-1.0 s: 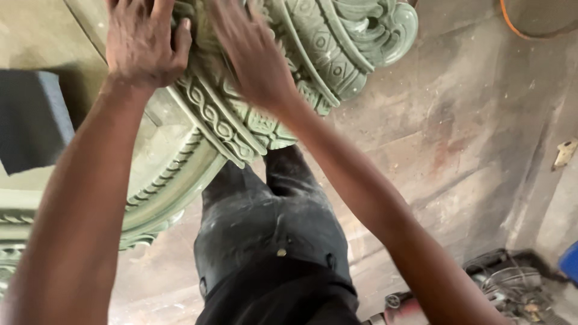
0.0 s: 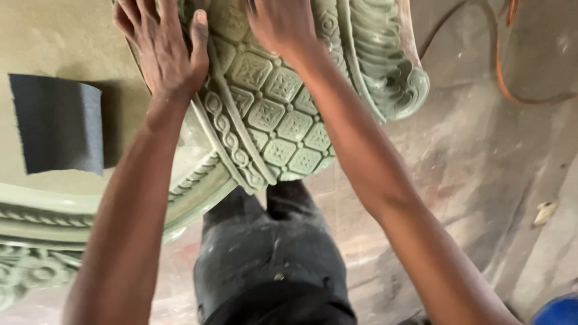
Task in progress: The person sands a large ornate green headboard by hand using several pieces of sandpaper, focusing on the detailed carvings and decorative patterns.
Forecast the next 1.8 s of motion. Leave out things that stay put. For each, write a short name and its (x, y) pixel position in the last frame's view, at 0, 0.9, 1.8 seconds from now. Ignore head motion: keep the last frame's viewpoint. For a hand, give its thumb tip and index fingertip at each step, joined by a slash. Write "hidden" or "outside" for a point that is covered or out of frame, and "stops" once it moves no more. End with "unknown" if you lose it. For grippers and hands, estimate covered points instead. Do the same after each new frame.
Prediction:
left hand: (197, 20)/outside (177, 6)/outside (205, 35)/(186, 4)
right hand: (246, 20)/outside (220, 54)/(224, 17) (287, 144)/(292, 121)

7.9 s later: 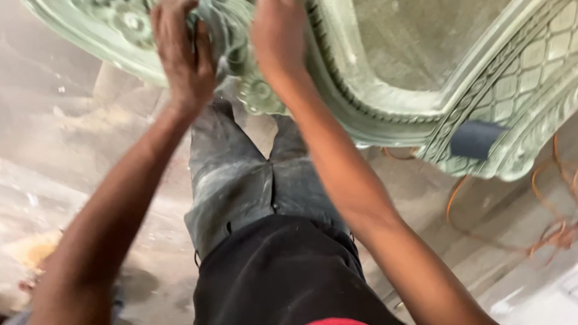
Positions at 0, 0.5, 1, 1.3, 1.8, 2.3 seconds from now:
folded gray sandpaper piece: hidden hidden hidden outside (189, 5) (154, 29)
left hand: (201, 26)/(197, 7) outside outside outside outside outside
right hand: (262, 6)/outside outside/(250, 3) outside outside (153, 12)/(136, 2) (151, 49)/(124, 18)

